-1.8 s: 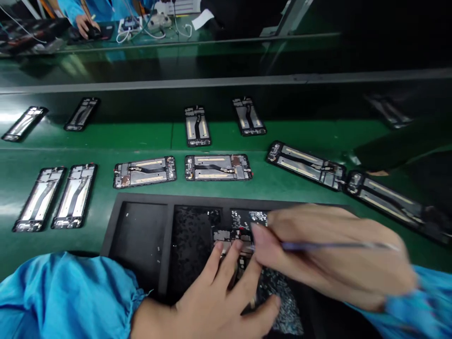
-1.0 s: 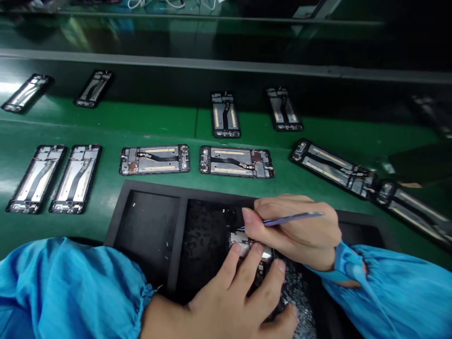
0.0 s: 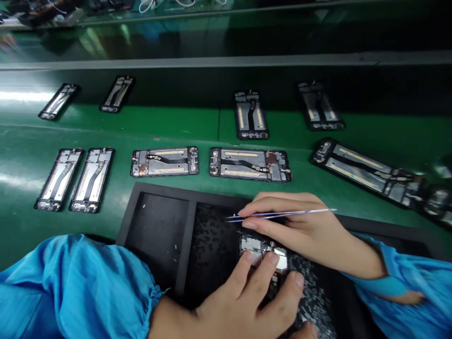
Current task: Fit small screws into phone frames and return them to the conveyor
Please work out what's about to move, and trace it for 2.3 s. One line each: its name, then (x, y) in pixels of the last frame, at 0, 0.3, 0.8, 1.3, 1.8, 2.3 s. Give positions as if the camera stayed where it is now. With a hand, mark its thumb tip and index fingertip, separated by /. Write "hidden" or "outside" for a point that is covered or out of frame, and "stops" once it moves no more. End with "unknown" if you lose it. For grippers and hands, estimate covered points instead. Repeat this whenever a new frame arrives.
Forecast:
blue tweezers: (281, 215) (272, 221) (262, 221) (319, 208) (338, 234) (343, 243)
left hand: (296, 334)/(312, 316) (297, 338)/(310, 316) (289, 327)/(313, 316) (294, 333)/(318, 319) (245, 227)/(249, 239) (244, 241)/(250, 245)
right hand: (243, 220)/(242, 220) (238, 222)/(231, 221) (229, 222)/(222, 220) (267, 210)/(260, 225) (293, 228)/(287, 248) (299, 236)/(286, 242)

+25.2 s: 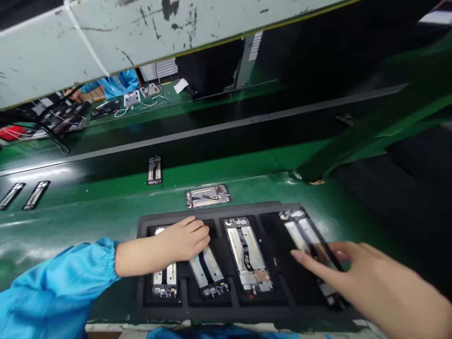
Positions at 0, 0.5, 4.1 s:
left hand: (196, 242)/(208, 240) (177, 210)/(188, 198) unknown

